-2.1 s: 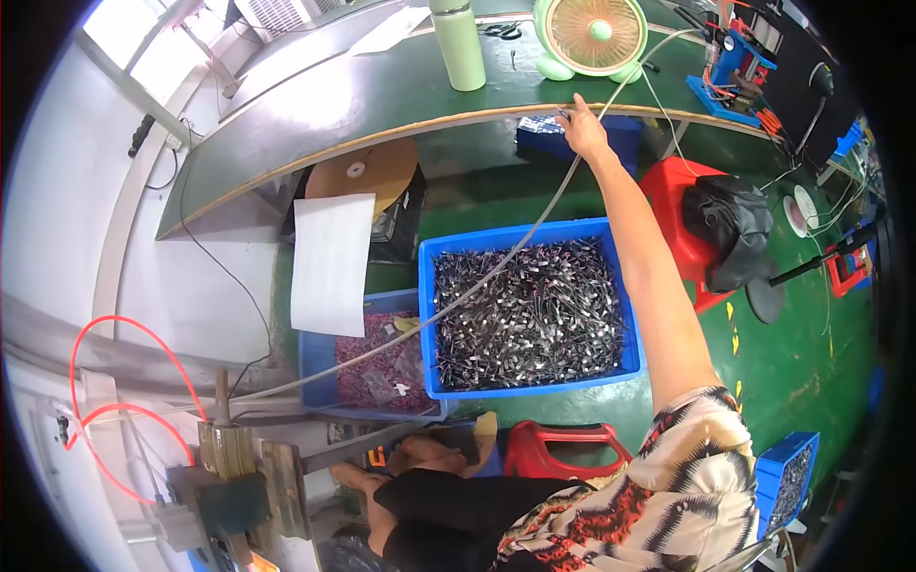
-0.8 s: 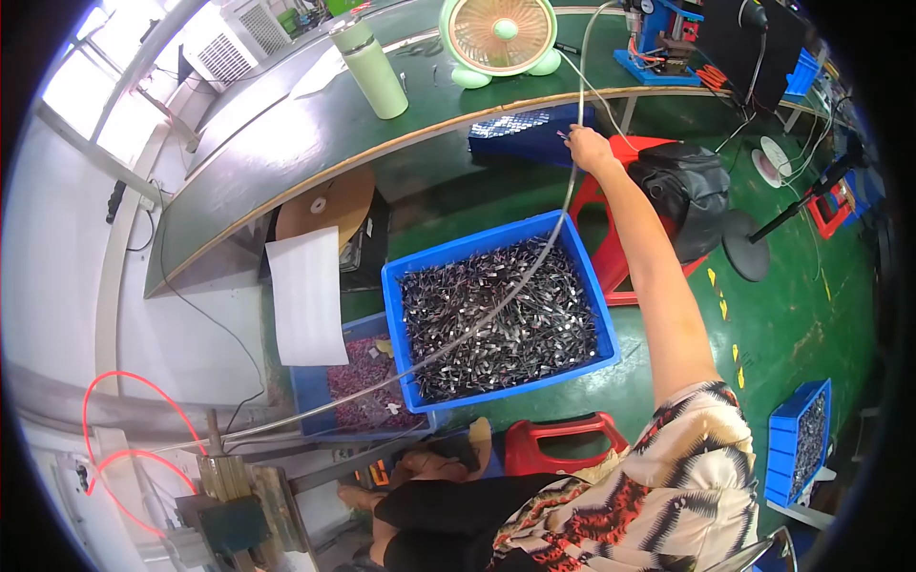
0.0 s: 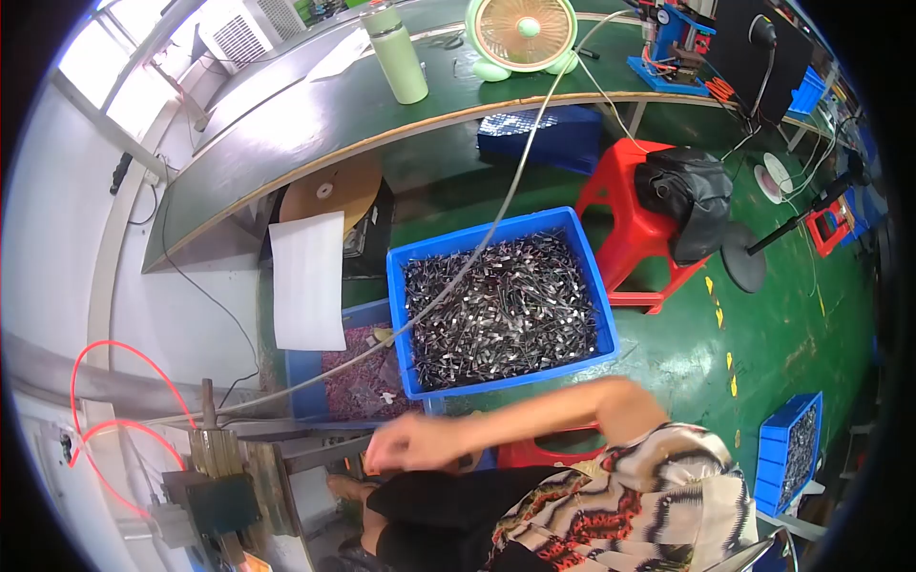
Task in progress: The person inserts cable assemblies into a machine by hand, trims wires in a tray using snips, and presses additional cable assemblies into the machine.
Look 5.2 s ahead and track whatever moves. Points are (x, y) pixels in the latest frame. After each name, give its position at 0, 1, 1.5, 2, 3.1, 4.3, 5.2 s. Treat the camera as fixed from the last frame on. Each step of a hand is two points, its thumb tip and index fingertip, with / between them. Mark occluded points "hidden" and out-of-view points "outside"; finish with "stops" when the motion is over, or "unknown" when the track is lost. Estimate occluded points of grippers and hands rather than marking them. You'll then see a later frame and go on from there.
small bunch of black cables: hidden outside outside outside (390, 569) (389, 569) outside
short black cable: hidden outside outside (230, 556) (235, 559) (236, 561) outside
left hand: (332, 546)/(326, 542) outside outside (234, 566)/(233, 561) (238, 570)/(237, 562) (240, 571)/(237, 564) outside
right hand: (383, 460)/(378, 461) outside outside outside outside outside outside

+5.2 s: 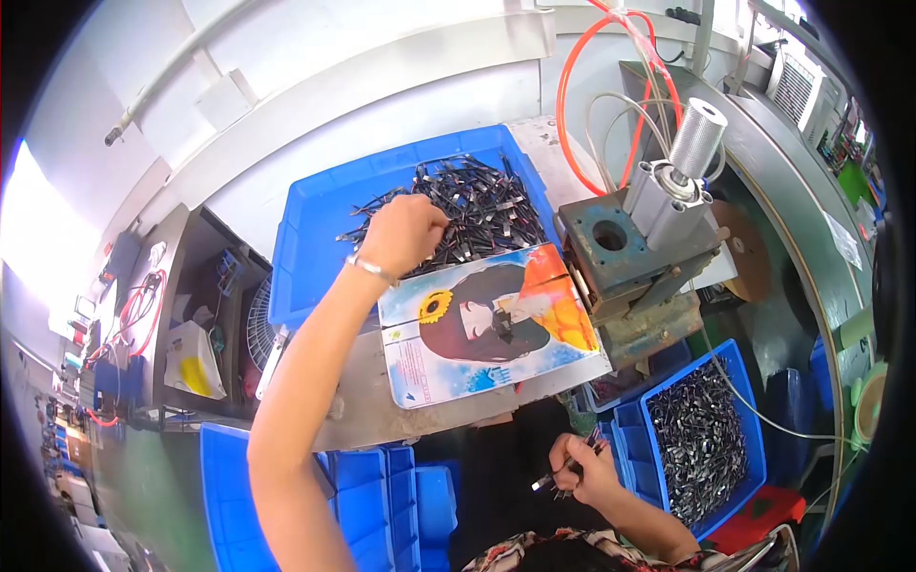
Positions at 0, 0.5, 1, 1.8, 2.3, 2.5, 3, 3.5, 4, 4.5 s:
small bunch of black cables: (575, 466) (579, 463) (579, 462) (571, 472) (576, 464) (577, 462) (576, 463) (581, 468) (579, 465) (584, 439)
short black cable: hidden hidden hidden (428, 321) (549, 290) (560, 289) (564, 296) (565, 295) (560, 295) (594, 423)
left hand: (438, 234)/(443, 228) (436, 240)/(436, 233) (449, 238)/(455, 230) (411, 332)/(426, 321) (518, 302)/(532, 290) (532, 297)/(551, 285) (546, 302)/(565, 291) (536, 306)/(563, 292) (538, 303)/(553, 294) (556, 438)/(542, 435)
right hand: (575, 438)/(561, 466) (573, 441)/(565, 465) (572, 439)/(564, 464) (563, 448)/(556, 473) (566, 443)/(560, 470) (567, 441)/(561, 468) (569, 442)/(561, 470) (573, 446)/(566, 471) (579, 440)/(570, 474) (595, 415)/(576, 437)

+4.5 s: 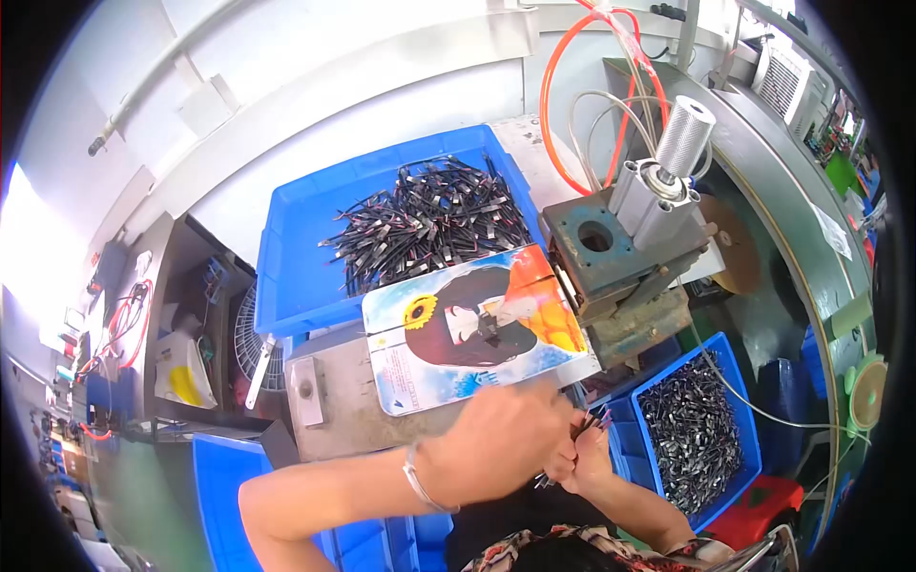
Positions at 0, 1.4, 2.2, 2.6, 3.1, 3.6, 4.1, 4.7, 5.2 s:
small bunch of black cables: (575, 440) (572, 460) (575, 460) (572, 459) (571, 454) (572, 453) (576, 446) (567, 464) (569, 467)
short black cable: (584, 425) (553, 475) (554, 473) (562, 480) (555, 472) (547, 464) (552, 454) (547, 474) (546, 474)
short black cable: hidden hidden hidden hidden hidden hidden hidden (420, 322) (528, 288)
left hand: (547, 441)/(533, 439) (539, 294)/(532, 288) (529, 298)/(548, 287) (529, 294)/(534, 286) (554, 410)/(539, 407) (479, 237)/(477, 236) (465, 205)/(465, 200) (404, 324)/(413, 316) (496, 306)/(499, 296)
right hand: (586, 416)/(567, 438) (576, 434)/(571, 467) (579, 434)/(571, 467) (577, 431)/(566, 468) (573, 427)/(565, 447) (581, 425)/(572, 464) (581, 417)/(576, 454) (575, 437)/(572, 467) (571, 440)/(573, 474)

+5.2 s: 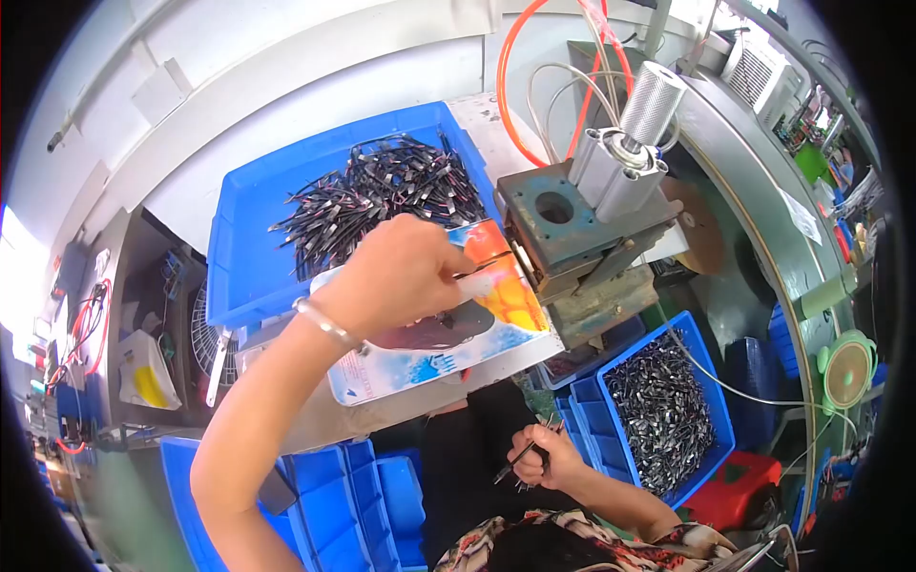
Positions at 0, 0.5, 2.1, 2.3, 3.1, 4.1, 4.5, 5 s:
small bunch of black cables: (538, 452) (541, 447) hidden (692, 512) (703, 514) (699, 509) (674, 509) (661, 515)
short black cable: (484, 265) (510, 267) hidden hidden hidden hidden hidden hidden
left hand: (449, 284)/(453, 274) (488, 277)/(506, 264) unknown

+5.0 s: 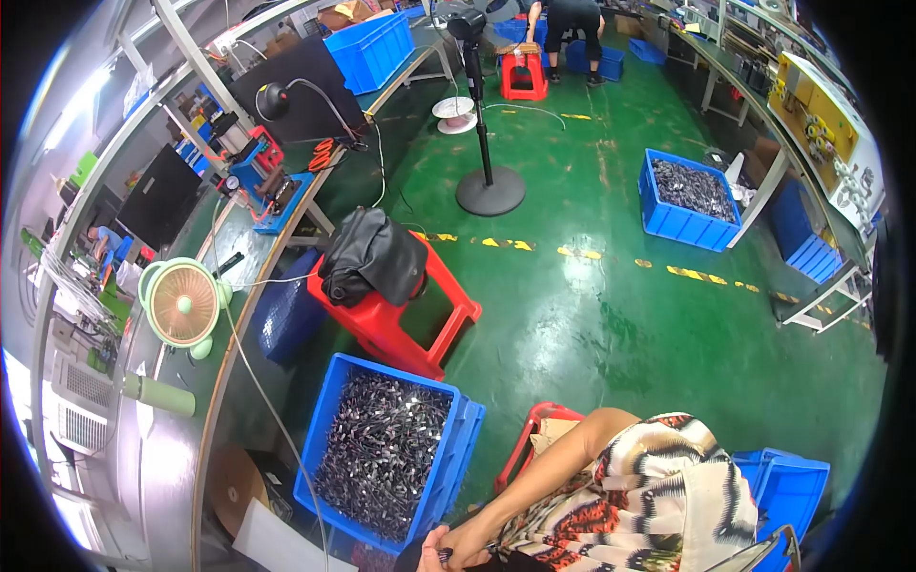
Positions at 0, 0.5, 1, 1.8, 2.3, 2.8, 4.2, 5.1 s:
small bunch of black cables: (442, 553) (451, 502) (425, 405) hidden hidden hidden hidden hidden
left hand: (444, 549)/(436, 533) (411, 556)/(419, 540) outside/(452, 563) outside unknown
right hand: (444, 570)/(442, 566) (420, 502)/(437, 509) (408, 405)/(415, 405) (480, 507)/(486, 495) (466, 536)/(470, 533) outside stops

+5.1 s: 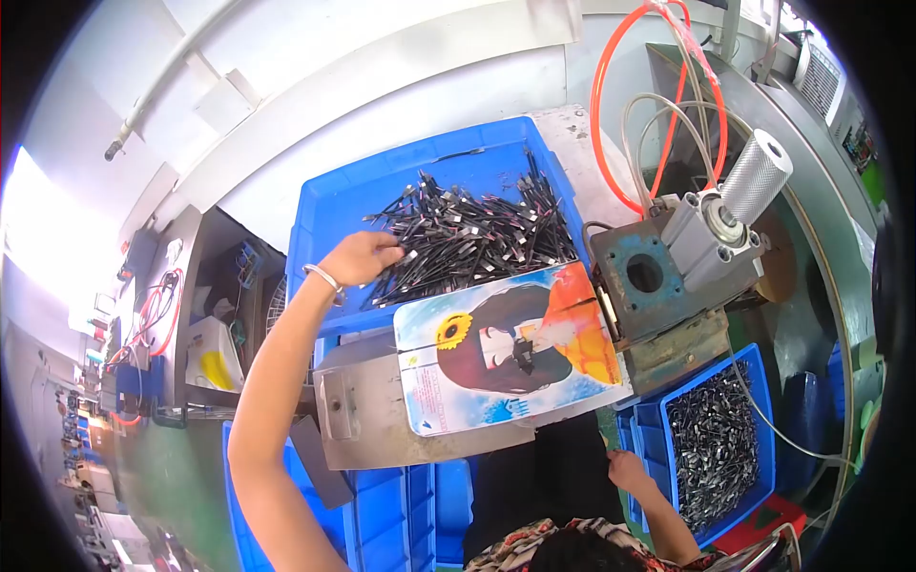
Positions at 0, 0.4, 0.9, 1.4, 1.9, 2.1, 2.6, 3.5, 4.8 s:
blue plastic tray: (432, 226) (432, 226) (429, 229) (409, 225) (365, 238) (315, 255) (222, 428) (536, 567) (545, 495)
pile of short black cables: (472, 236) (441, 250) (441, 250) (441, 250) (389, 253) (328, 276) (233, 550) outside (589, 515)
left hand: (400, 253)/(395, 248) (389, 251)/(383, 239) (310, 282)/(303, 283) (296, 266)/(290, 273) (252, 270)/(250, 266) (197, 287)/(198, 281) (126, 434)/(129, 418) outside/(368, 566) (443, 527)/(438, 521)
right hand: (614, 463)/(608, 457) (612, 465)/(609, 462) (560, 498)/(557, 500) (494, 251)/(502, 212) (512, 202)/(531, 185) (462, 201)/(486, 161) (353, 316)/(392, 213) (636, 551)/(644, 543) (534, 407)/(529, 402)

